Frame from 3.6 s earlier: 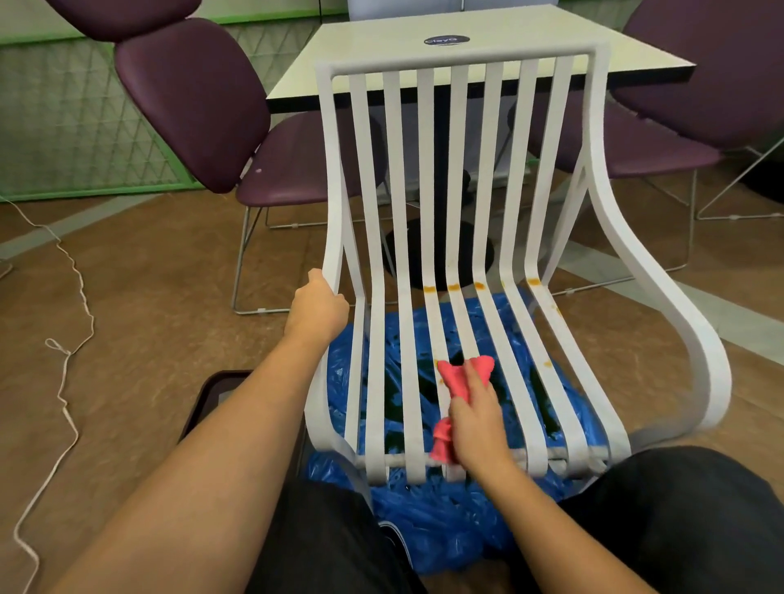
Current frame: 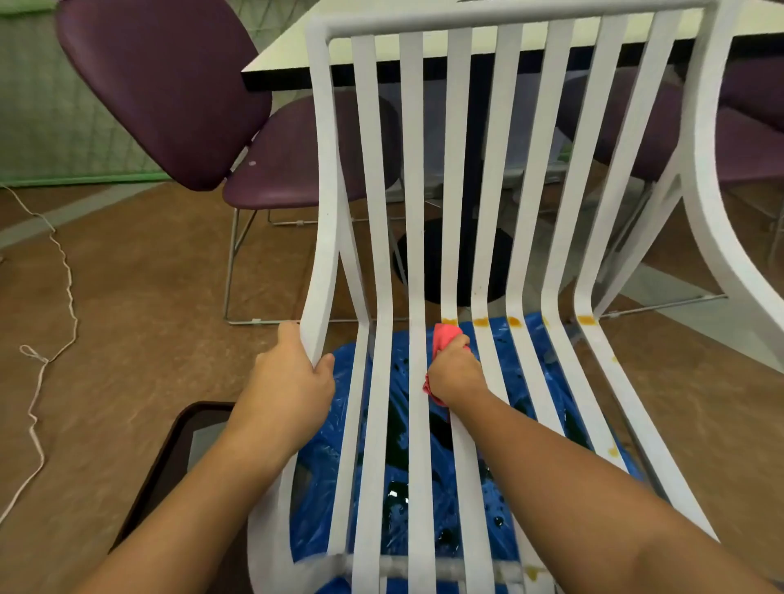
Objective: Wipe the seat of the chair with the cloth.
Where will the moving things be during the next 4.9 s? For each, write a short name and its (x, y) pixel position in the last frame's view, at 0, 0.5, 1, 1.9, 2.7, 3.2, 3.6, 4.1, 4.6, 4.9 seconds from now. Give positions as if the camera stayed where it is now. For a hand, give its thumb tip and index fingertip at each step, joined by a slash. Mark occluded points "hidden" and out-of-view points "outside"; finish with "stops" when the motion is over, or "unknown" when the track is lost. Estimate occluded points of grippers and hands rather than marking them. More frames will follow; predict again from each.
pink cloth: hidden hidden (444, 331) (458, 416) (437, 296) (443, 217) (449, 305) (454, 357) (463, 433) (472, 498)

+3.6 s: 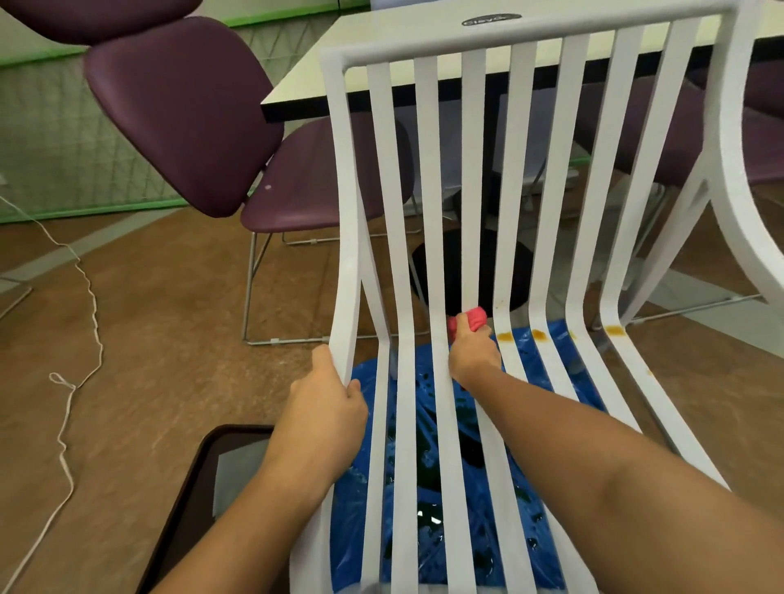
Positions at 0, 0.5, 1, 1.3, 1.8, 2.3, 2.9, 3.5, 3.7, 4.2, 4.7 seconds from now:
pink cloth: (470, 321) (479, 374) (495, 455) (510, 525) (513, 572) (502, 543) (631, 586) outside outside (562, 575) (544, 506)
left hand: (354, 371)/(340, 362) (352, 372)/(335, 365) (350, 375)/(326, 360) (354, 381)/(324, 364) (353, 382)/(324, 366) (349, 378)/(324, 363) (351, 382)/(323, 364) (353, 382)/(324, 359) (356, 387)/(326, 363) (357, 388)/(328, 372) (462, 475)/(436, 441)
right hand: (465, 359)/(462, 318) (476, 425)/(464, 372) (486, 502)/(480, 462) outside/(488, 529) outside/(497, 567) (509, 537)/(499, 544) (646, 523)/(622, 535) outside/(553, 591) outside (562, 587)/(609, 546) (546, 514)/(591, 482)

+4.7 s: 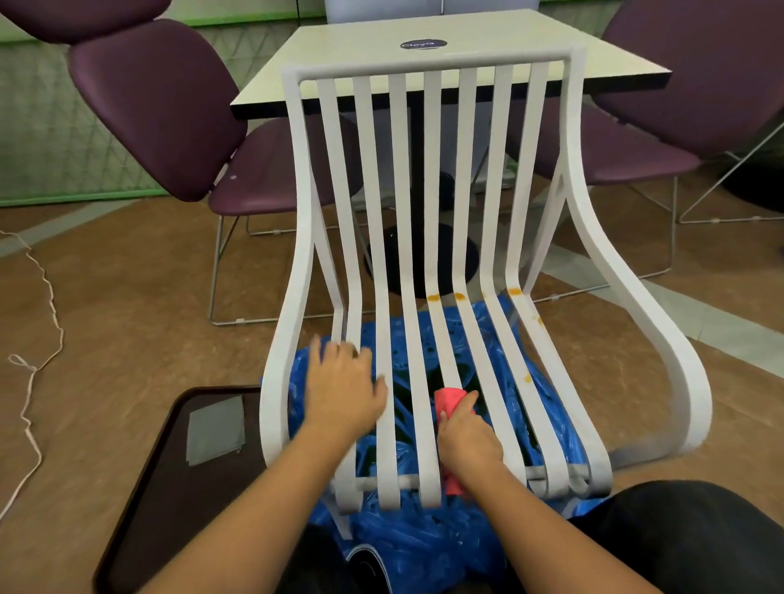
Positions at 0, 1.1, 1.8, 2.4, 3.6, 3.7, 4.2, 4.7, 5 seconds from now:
pink cloth: (448, 407) (438, 352) (440, 366) (432, 324) (435, 339) (434, 333) (425, 293) (423, 260) (423, 256)
left hand: (383, 373)/(368, 356) (393, 376)/(381, 374) (406, 386)/(400, 399) (408, 386)/(402, 402) (409, 386)/(404, 399) stops
right hand: (449, 410)/(482, 388) (437, 355)/(464, 339) (436, 369)/(464, 351) (431, 329)/(454, 315) (432, 342)/(452, 338) (433, 337)/(451, 336) (427, 300)/(443, 293) (422, 261)/(439, 260) (421, 257)/(435, 262)

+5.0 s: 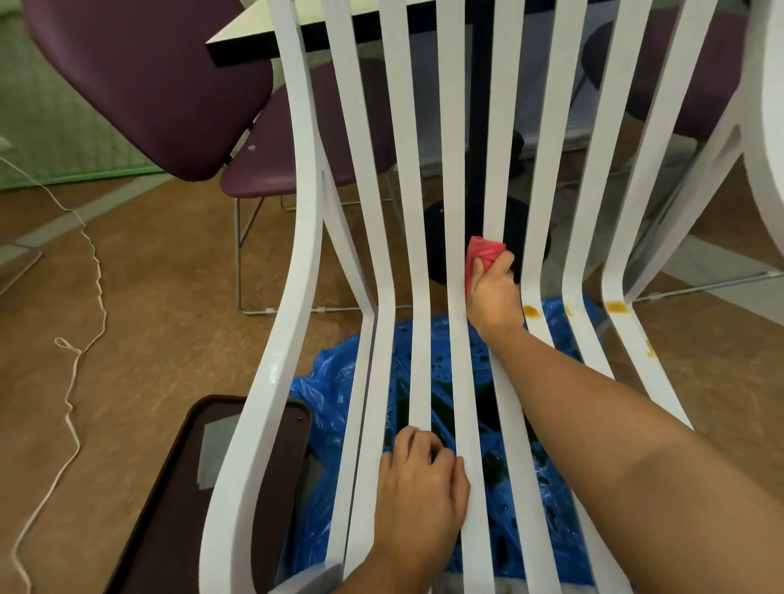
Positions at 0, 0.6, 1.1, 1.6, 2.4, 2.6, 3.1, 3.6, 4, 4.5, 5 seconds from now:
pink cloth: (481, 256) (489, 352) (500, 383) (452, 220) (426, 321) (464, 254) (433, 315) (475, 398) (521, 440) (476, 358) (473, 316)
left hand: (458, 466)/(451, 475) (457, 462)/(449, 477) (482, 478)/(448, 489) (485, 478)/(451, 489) (486, 479)/(453, 487) (486, 479)/(453, 489) (483, 476)/(451, 487) (471, 474)/(448, 487) (465, 465)/(452, 475) stops
right hand: (478, 259)/(497, 263) (492, 372)/(512, 356) (504, 410)/(535, 377) (458, 257)/(460, 198) (427, 312)/(441, 341) (445, 268)/(466, 238) (417, 332)/(414, 299) (461, 351)/(451, 387) (513, 435)/(511, 458) (482, 380)/(507, 332) (479, 332)/(501, 288)

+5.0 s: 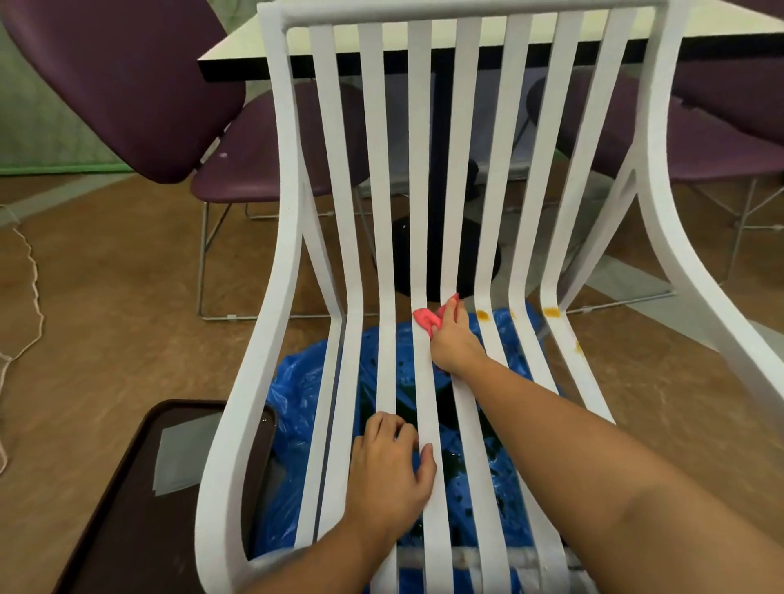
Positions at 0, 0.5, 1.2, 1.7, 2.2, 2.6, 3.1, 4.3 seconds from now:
pink cloth: (432, 318) (448, 401) (475, 514) (550, 461) (512, 462) (499, 403) (479, 318) (494, 363)
left hand: (428, 444)/(416, 453) (423, 441)/(410, 458) (436, 462)/(416, 455) (429, 461)/(418, 457) (445, 462)/(416, 452) (450, 420)/(412, 387) (452, 416)/(410, 379) (444, 420)/(417, 395)
right hand: (438, 333)/(457, 295) (451, 406)/(485, 385) (476, 528)/(502, 500) (559, 471)/(587, 450) (518, 484)/(548, 465) (499, 410)/(518, 419) (475, 334)/(491, 331) (491, 383)/(507, 382)

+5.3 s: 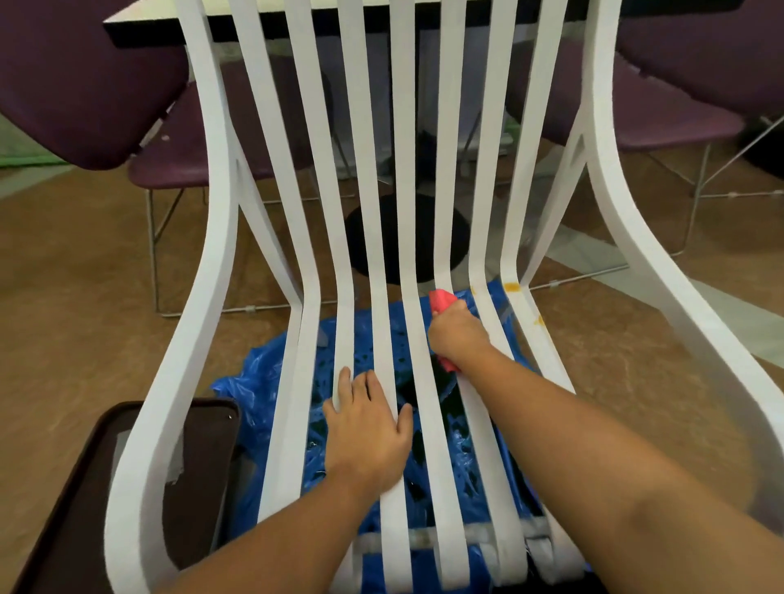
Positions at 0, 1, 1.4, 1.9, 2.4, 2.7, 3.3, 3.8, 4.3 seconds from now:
pink cloth: (442, 305) (438, 291) (455, 364) (473, 436) (463, 383) (452, 342) (438, 285) (442, 307) (472, 426)
right hand: (438, 320)/(455, 316) (439, 315)/(459, 303) (456, 380)/(477, 379) (473, 458)/(497, 450) (460, 394)/(479, 400) (449, 353)/(468, 356) (436, 306)/(453, 298) (444, 326)/(464, 316) (469, 444)/(489, 444)

